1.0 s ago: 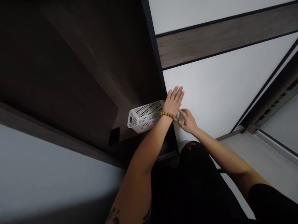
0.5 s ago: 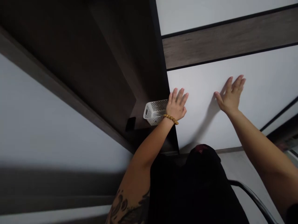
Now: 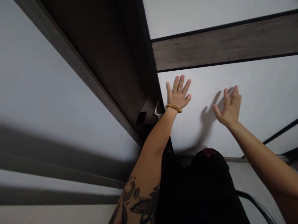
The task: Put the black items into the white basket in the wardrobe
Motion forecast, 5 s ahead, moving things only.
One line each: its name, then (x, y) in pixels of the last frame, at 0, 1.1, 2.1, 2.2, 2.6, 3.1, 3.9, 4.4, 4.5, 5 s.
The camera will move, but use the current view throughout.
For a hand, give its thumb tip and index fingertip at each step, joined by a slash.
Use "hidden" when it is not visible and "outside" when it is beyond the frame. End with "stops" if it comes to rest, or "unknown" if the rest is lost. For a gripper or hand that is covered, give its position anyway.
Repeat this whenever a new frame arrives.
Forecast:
white sliding wardrobe door with wood stripe: (226, 75) (265, 64) outside outside outside outside outside outside outside outside
black folded umbrella: hidden hidden hidden hidden (252, 202) (241, 189) (243, 187) (190, 167) stops
left hand: (188, 97)/(189, 79) (176, 93)/(168, 79) (181, 92)/(169, 83) (186, 92)/(178, 91) (202, 145)/(210, 167) (224, 168)/(212, 176) (223, 184)/(223, 190) (215, 162)/(214, 154) (203, 143)/(198, 131) (189, 113)/(178, 99)
right hand: (213, 106)/(225, 88) (248, 97)/(261, 78) (251, 95)/(253, 83) (255, 98)/(250, 91) (280, 138)/(271, 158) (234, 164)/(241, 173) (223, 131)/(221, 118) (217, 102)/(209, 87) (216, 102)/(209, 87) (216, 104)/(212, 87)

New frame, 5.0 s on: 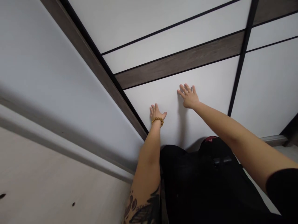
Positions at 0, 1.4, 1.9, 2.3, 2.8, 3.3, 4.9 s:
white sliding wardrobe door with wood stripe: (177, 78) (173, 89) (157, 99) (157, 98) (165, 91) (179, 85) (200, 91)
black folded umbrella: (200, 166) (200, 166) (200, 166) (200, 166) (200, 166) (200, 166) (166, 135)
left hand: (165, 113)/(155, 104) (173, 160)/(171, 160) (164, 164)/(164, 162) (159, 158)/(160, 152) (158, 119)/(151, 109) (161, 119)/(159, 109) (151, 140)/(155, 129)
right hand: (184, 102)/(178, 90) (181, 110)/(176, 97) (157, 116)/(152, 102) (153, 119)/(146, 106) (156, 114)/(149, 100) (157, 110)/(153, 99) (183, 108)/(186, 98)

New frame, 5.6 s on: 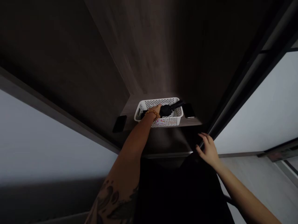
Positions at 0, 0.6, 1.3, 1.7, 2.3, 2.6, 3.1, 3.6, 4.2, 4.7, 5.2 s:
white sliding wardrobe door with wood stripe: (268, 103) (268, 103) (268, 103) (268, 103) (268, 103) (268, 103) (268, 103) (268, 103) outside outside outside
white perforated plastic basket: (159, 114) (157, 111) (156, 95) (154, 93) (153, 91) (153, 90) (151, 90) (154, 93) stops
black folded umbrella: (163, 111) (157, 89) stops
left hand: (164, 113)/(162, 108) (153, 117)/(143, 106) (153, 97)/(146, 93) (152, 94)/(145, 90) (151, 92)/(144, 88) (151, 98)/(145, 90) (157, 119)/(153, 113) (157, 127)/(156, 122) (164, 145)/(159, 135) (206, 128)/(223, 116) (230, 108)/(241, 86)
right hand: (197, 144)/(197, 134) (157, 114)/(169, 100) (156, 96)/(165, 87) (155, 92)/(163, 85) (154, 90)/(163, 84) (154, 89)/(163, 83) (156, 85)/(162, 82) (223, 119)/(237, 109) (225, 110)/(251, 97) (216, 114)/(236, 99) unknown

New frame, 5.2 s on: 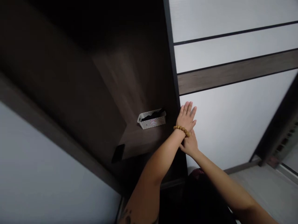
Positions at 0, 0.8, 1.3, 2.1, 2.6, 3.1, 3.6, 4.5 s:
white sliding wardrobe door with wood stripe: (230, 90) (208, 99) (203, 100) (200, 98) (202, 97) (203, 96) (202, 95) (206, 96)
left hand: (194, 120)/(195, 107) (166, 134)/(171, 118) (178, 122)/(167, 107) (167, 120)/(154, 109) (165, 120)/(151, 109) (165, 121)/(152, 109) (199, 152)/(177, 137) (168, 118)/(151, 110)

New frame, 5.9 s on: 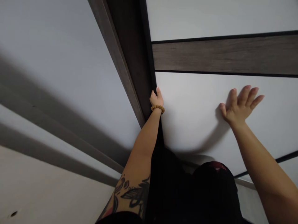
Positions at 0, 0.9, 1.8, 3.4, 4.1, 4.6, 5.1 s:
white sliding wardrobe door with wood stripe: (228, 84) (228, 86) (254, 98) (238, 127) stops
white perforated plastic basket: hidden (171, 93) (171, 93) (175, 88) (175, 90) (172, 95) (167, 103)
left hand: (157, 86)/(159, 89) (174, 91)/(175, 93) (162, 123)/(160, 114) (172, 98)/(171, 92) (170, 94)/(168, 95) (168, 99)/(165, 99) (165, 107)/(161, 107)
right hand: (219, 104)/(231, 89) (173, 122)/(180, 109) (188, 117)/(195, 106) (184, 142)/(184, 137) (181, 101)/(187, 93) (178, 100)/(185, 100) (173, 108)/(183, 109)

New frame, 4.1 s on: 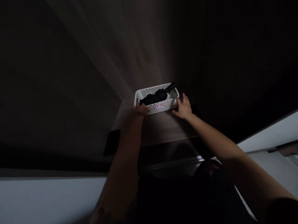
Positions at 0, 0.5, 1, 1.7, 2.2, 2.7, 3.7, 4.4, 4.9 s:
white perforated plastic basket: (157, 100) (156, 110) (160, 136) (159, 146) (160, 146) (160, 146) (158, 132) (160, 127) (160, 126)
black folded umbrella: (158, 96) (158, 96) (158, 96) (161, 130) (165, 126) outside hidden hidden hidden
left hand: (148, 106)/(144, 108) (149, 117)/(142, 118) (155, 142)/(145, 141) (150, 158)/(141, 148) outside/(130, 206) outside (158, 169)/(157, 154) (156, 135)/(152, 136) (155, 135)/(152, 136)
right hand: (173, 112)/(176, 97) (167, 113)/(177, 108) (174, 138)/(186, 128) (171, 141)/(163, 125) (179, 153)/(177, 134) outside (189, 122)/(198, 117) (192, 128)/(199, 119) (193, 128)/(201, 122)

